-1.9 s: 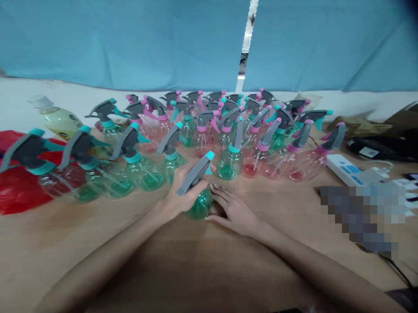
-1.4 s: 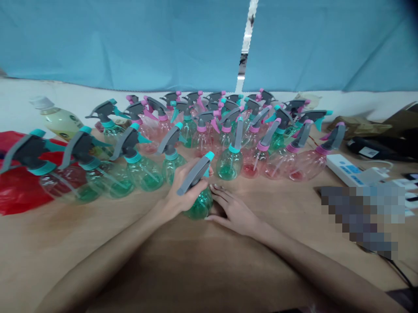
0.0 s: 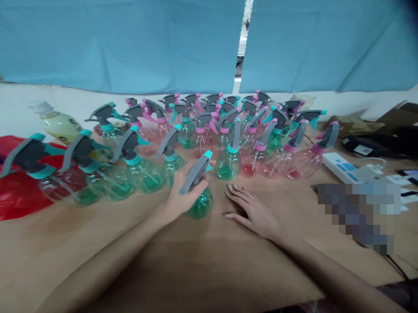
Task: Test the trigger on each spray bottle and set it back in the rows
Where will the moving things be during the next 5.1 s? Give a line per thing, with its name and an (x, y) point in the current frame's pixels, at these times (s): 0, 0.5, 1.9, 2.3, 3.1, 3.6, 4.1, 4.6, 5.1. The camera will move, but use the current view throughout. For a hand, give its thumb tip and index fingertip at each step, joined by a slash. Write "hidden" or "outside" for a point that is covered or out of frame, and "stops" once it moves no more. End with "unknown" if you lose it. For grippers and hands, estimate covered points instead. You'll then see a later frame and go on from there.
left hand: (209, 177)/(214, 167) (207, 177)/(214, 163) (210, 175)/(214, 166) (210, 175)/(214, 166) (210, 175)/(213, 165) (210, 175)/(214, 167) (207, 175)/(209, 174) (207, 175)/(213, 166) (207, 176)/(212, 167)
right hand: (229, 217)/(225, 194) (227, 218)/(224, 193) (227, 217)/(225, 193) (228, 216)/(225, 193) (228, 216)/(225, 193) (228, 216)/(225, 193) (228, 216)/(225, 194) (222, 222)/(219, 192) (193, 224)/(205, 181)

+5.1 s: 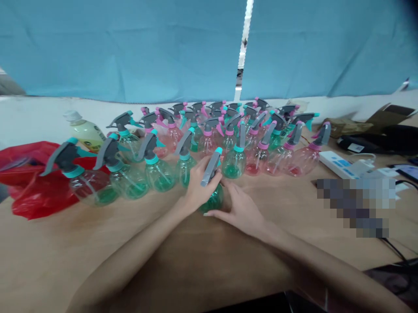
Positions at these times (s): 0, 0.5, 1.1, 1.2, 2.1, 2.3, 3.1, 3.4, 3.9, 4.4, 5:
green spray bottle: (211, 185) (211, 186) (211, 173) (213, 169) (213, 158) stops
green spray bottle: (236, 156) (236, 156) (236, 156) (236, 156) (236, 156) (236, 156) (238, 158) (246, 168) (251, 189) (242, 197) (235, 194)
left hand: (219, 170)/(223, 163) (221, 173)/(229, 163) (210, 177)/(203, 150) (204, 181)/(199, 156) (205, 198)/(209, 190) (212, 194)/(216, 188) (228, 187)/(230, 183) (235, 184)/(234, 180) (253, 184)/(245, 165) (250, 180)/(250, 165) (238, 179)/(242, 173)
right hand: (208, 213)/(216, 176) (203, 206)/(213, 178) (208, 189)/(214, 162) (209, 185)/(216, 160) (220, 171)/(225, 155) (238, 163)/(241, 155) (232, 163)/(239, 151) (240, 173)/(247, 159) (242, 198)/(247, 174) (227, 220)/(232, 181) (244, 219)/(235, 188)

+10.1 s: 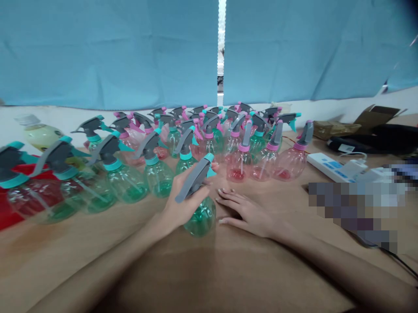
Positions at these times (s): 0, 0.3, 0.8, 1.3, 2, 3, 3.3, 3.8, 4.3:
left hand: (208, 186)/(210, 177) (209, 186)/(212, 176) (208, 186)/(212, 177) (209, 186)/(211, 178) (206, 187)/(212, 183) (206, 184)/(206, 185) (207, 184)/(210, 181) (207, 184)/(211, 177) (209, 184)/(212, 177)

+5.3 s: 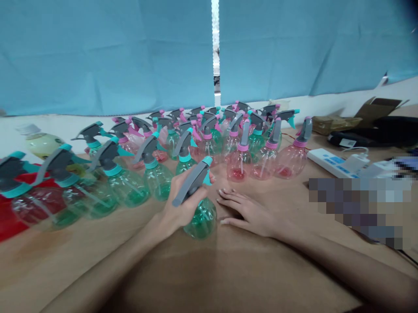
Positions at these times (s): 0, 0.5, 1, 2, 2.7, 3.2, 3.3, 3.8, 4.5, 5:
green spray bottle: (198, 206) (199, 205) (199, 205) (199, 205) (198, 206) (198, 206) (198, 206) (199, 204) (220, 198) (229, 186)
left hand: (207, 188)/(212, 183) (208, 185)/(211, 177) (206, 186)/(211, 178) (206, 185)/(208, 182) (206, 187)/(212, 182) (205, 186)/(209, 179) (206, 185)/(208, 179) (206, 184)/(209, 178) (226, 172)/(231, 162) (237, 163)/(235, 151)
right hand: (224, 225)/(217, 199) (225, 225)/(217, 200) (225, 225)/(217, 199) (224, 225)/(217, 200) (224, 225)/(217, 199) (225, 225)/(217, 199) (224, 225)/(216, 199) (224, 227)/(217, 200) (217, 229)/(217, 179) (218, 208)/(224, 165)

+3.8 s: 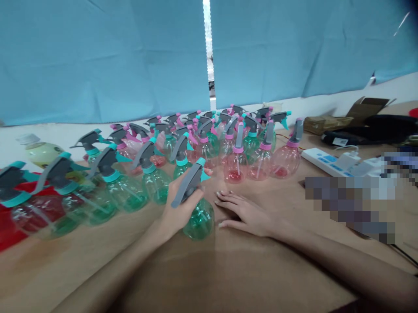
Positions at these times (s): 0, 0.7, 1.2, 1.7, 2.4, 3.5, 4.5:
green spray bottle: (196, 207) (216, 199) (224, 188) (216, 172) (212, 165) stops
pink spray bottle: (236, 159) (236, 159) (236, 159) (236, 159) (236, 159) (239, 162) (199, 215)
left hand: (202, 187)/(206, 181) (222, 174)/(226, 165) (232, 165)/(230, 153) (204, 182)/(198, 166) (192, 195)/(193, 191) (225, 194)/(226, 191) (208, 192)/(213, 175)
right hand: (223, 228)/(215, 202) (214, 230)/(213, 182) (215, 210)/(220, 167) (212, 188)/(218, 165) (215, 177)/(219, 154) (233, 166)/(240, 149) (183, 242)/(197, 203)

